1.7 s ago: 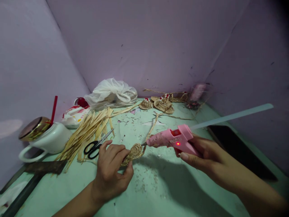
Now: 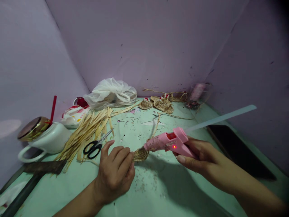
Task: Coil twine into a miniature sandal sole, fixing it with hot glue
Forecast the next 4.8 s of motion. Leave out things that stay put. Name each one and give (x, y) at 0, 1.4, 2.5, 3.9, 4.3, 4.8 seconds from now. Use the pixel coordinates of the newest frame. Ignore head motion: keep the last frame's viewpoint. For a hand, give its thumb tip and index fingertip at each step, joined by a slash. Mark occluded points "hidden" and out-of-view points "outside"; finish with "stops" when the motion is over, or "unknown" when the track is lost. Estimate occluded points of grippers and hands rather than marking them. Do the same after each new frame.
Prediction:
coiled twine sandal sole: (138, 156) (135, 161) (143, 172) (144, 177) stops
left hand: (132, 160)/(136, 156) (130, 167)/(133, 161) (134, 177)/(140, 173) (136, 180)/(143, 177) (135, 183)/(141, 177) (135, 184)/(140, 182)
right hand: (175, 157)/(179, 159) (147, 145)/(150, 152) (149, 155)/(148, 155) (151, 168)/(146, 171) (154, 186)/(147, 176) (155, 183)/(146, 176)

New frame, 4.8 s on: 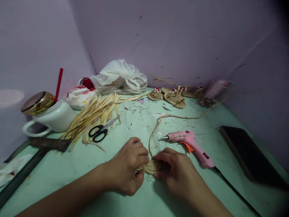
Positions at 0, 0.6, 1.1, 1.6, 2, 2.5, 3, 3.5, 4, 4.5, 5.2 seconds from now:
coiled twine sandal sole: (148, 167) (147, 168) (147, 166) (142, 167) (143, 167) (144, 167) (144, 168) (142, 168) (147, 169) (150, 167) (145, 151)
left hand: (141, 172)/(146, 171) (141, 172)/(147, 170) (142, 172)/(147, 170) (138, 173)/(146, 165) (139, 174)/(145, 166) (142, 172)/(145, 166) (142, 175)/(144, 166) (139, 172)/(144, 174) (140, 173)/(145, 171) (142, 171)/(149, 167) (149, 153)/(149, 155)
right hand: (160, 174)/(151, 166) (157, 173)/(152, 168) (152, 172)/(153, 166) (152, 173)/(147, 167) (150, 174)/(145, 168) (150, 173)/(146, 168) (148, 172)/(147, 168) (151, 172)/(146, 170) (161, 158)/(156, 153) (155, 169)/(159, 170) (145, 175)/(144, 159)

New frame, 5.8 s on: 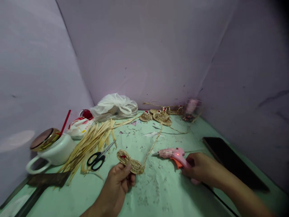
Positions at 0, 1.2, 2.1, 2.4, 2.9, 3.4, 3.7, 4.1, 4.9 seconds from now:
pink hot glue gun: (177, 154) (174, 154) (172, 154) (171, 154) (170, 153) (170, 153) (170, 152) (171, 152) (173, 150)
coiled twine sandal sole: (131, 163) (130, 161) (132, 164) (134, 166) (136, 168) (136, 169) (137, 169) (138, 171) (139, 174)
left hand: (134, 163)/(130, 170) (134, 162)/(131, 170) (135, 164)/(133, 173) (137, 166)/(135, 174) (140, 169)/(139, 176) (140, 169)/(140, 174) (140, 169)/(141, 172) (141, 170)/(142, 173) (141, 173)/(142, 178)
right hand: (185, 170)/(189, 173) (176, 167)/(173, 169) (174, 166)/(171, 166) (173, 167)/(168, 162) (171, 166)/(166, 162) (172, 164)/(167, 160) (171, 164)/(167, 158) unknown

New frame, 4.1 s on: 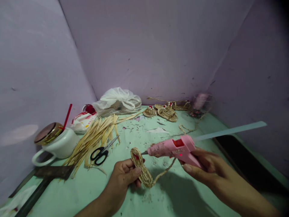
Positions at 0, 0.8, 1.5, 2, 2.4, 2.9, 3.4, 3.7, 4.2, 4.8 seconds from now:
pink hot glue gun: (179, 150) (181, 148) (181, 150) (182, 149) (181, 149) (191, 134) (186, 143) (182, 145) stops
coiled twine sandal sole: (142, 168) (143, 171) (142, 169) (143, 172) (144, 174) (141, 168) (138, 164) (137, 162) (139, 164) (144, 174)
left hand: (145, 168)/(146, 170) (145, 171)/(146, 175) (146, 170)/(146, 173) (146, 171)/(146, 174) (147, 174)/(147, 177) (144, 167)/(144, 167) unknown

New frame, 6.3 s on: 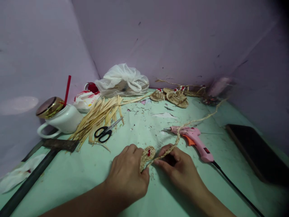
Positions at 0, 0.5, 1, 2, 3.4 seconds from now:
left hand: (145, 167)/(145, 159) (141, 167)/(143, 161) (141, 166)/(143, 159) (141, 167)/(143, 160) (140, 171)/(142, 162)
right hand: (156, 159)/(159, 157) (156, 161)/(156, 164) (163, 157)/(163, 157) (162, 152)/(158, 155) (151, 165)/(144, 163)

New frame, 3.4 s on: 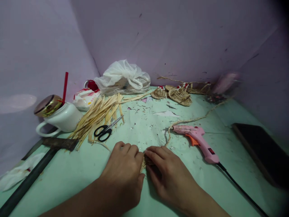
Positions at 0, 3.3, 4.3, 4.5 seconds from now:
left hand: (140, 172)/(142, 162) (145, 164)/(151, 156) (143, 164)/(146, 163) (143, 164)/(146, 164)
right hand: (151, 165)/(144, 163) (129, 147)/(123, 147) (155, 162)/(150, 155) (157, 163)/(150, 155)

